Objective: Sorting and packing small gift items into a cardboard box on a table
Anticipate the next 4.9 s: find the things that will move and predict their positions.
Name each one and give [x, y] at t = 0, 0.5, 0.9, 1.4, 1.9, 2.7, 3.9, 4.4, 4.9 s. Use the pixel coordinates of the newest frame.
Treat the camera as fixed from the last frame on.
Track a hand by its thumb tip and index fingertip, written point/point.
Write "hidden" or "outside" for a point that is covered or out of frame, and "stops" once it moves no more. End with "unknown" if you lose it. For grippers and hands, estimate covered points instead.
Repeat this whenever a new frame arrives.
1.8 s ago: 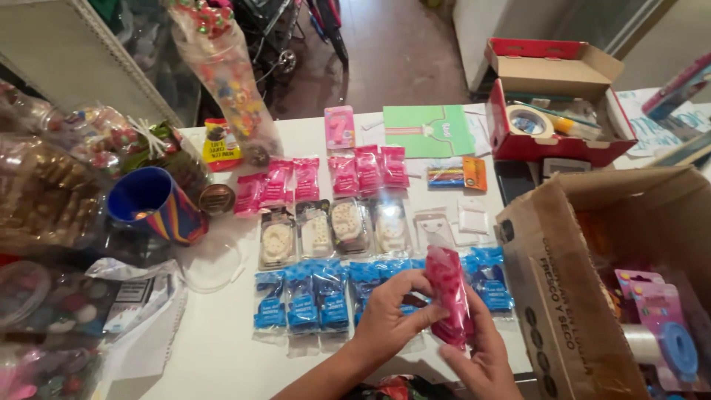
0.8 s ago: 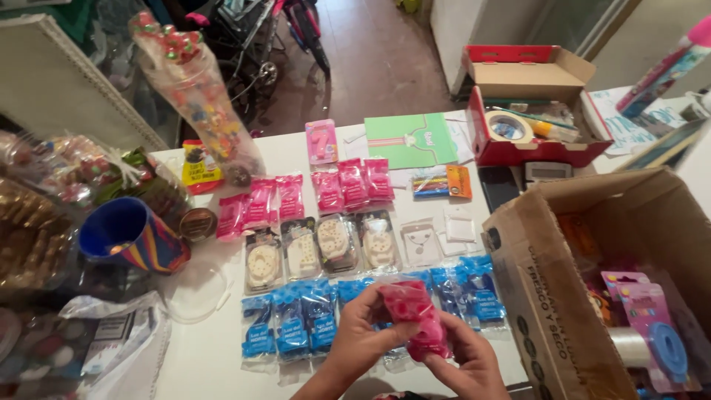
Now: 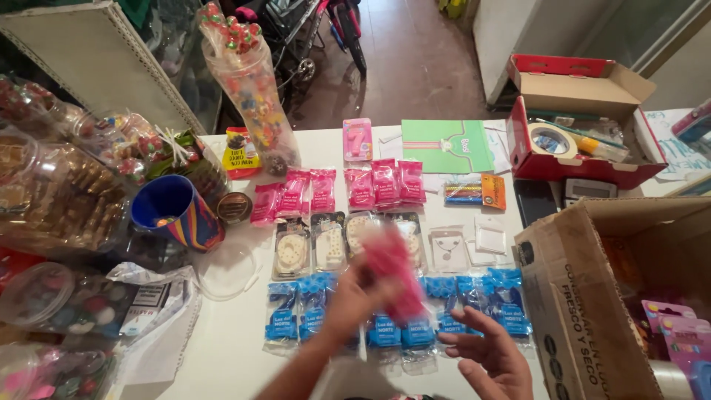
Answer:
pink candle packet: [393, 270] [331, 168] [327, 173] [341, 179] [354, 184] [344, 187] stops
pink candle packet: [360, 188] [360, 188] [360, 188] [360, 188] [383, 185] [387, 189] [374, 182] [371, 180] [365, 181]
pink candle packet: [386, 182] [386, 182] [386, 182] [386, 182] [406, 179] [406, 180] [407, 177] [408, 178] [400, 179]
pink candle packet: [411, 182] [411, 182] [411, 182] [411, 182] [431, 178] stops
left hand: [403, 282]/[398, 256] [337, 177]/[332, 170] [333, 176]/[321, 174] [347, 179]/[328, 171] [359, 180]/[343, 175] [394, 207]/[391, 186] [414, 205]/[408, 189] [417, 213]/[425, 184] [404, 212]/[399, 194]
right hand: [460, 358]/[468, 310] [469, 352]/[477, 314] [465, 346]/[468, 315] [467, 345]/[471, 316] [462, 344]/[465, 315] [462, 345]/[465, 316] [473, 347]/[475, 319] [468, 346]/[469, 319] [466, 345]/[467, 318]

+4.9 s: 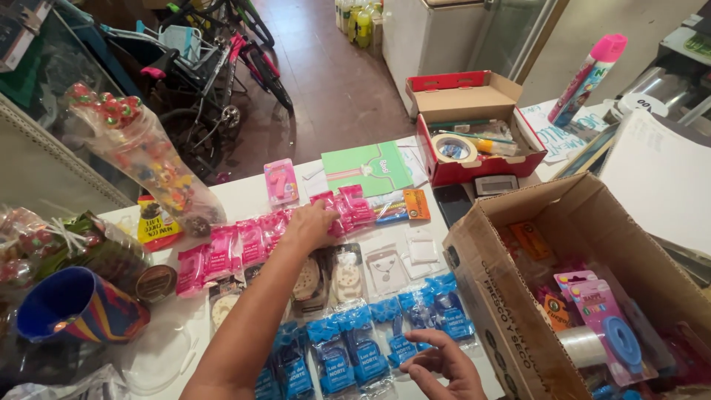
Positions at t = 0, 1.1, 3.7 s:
blue zero candle on pink card: [612, 333] [612, 333] [641, 315]
left hand: [339, 242]/[330, 225] [351, 223]/[361, 212] [304, 283]/[296, 259]
right hand: [412, 364]/[409, 335] [411, 365]/[412, 334] [664, 286]/[676, 278]

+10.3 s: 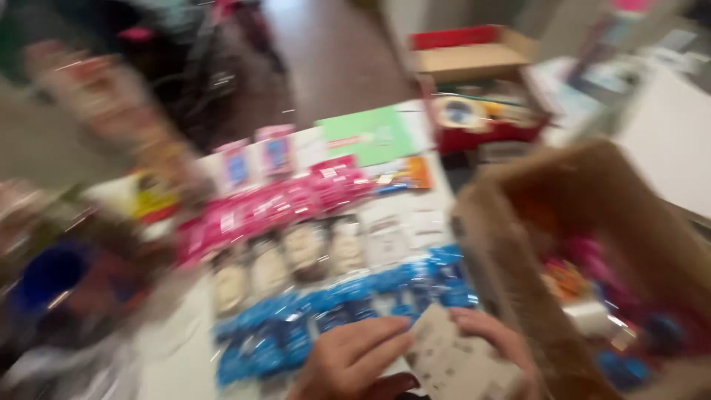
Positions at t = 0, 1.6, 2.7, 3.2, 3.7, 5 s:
blue rounded number candle on pink card: [458, 358] [231, 162] hidden [227, 170] stops
bunch of pink number candle packets: hidden hidden [571, 262] [558, 274] hidden [335, 310]
left hand: [417, 379]/[408, 336] [263, 151]/[251, 144] unknown

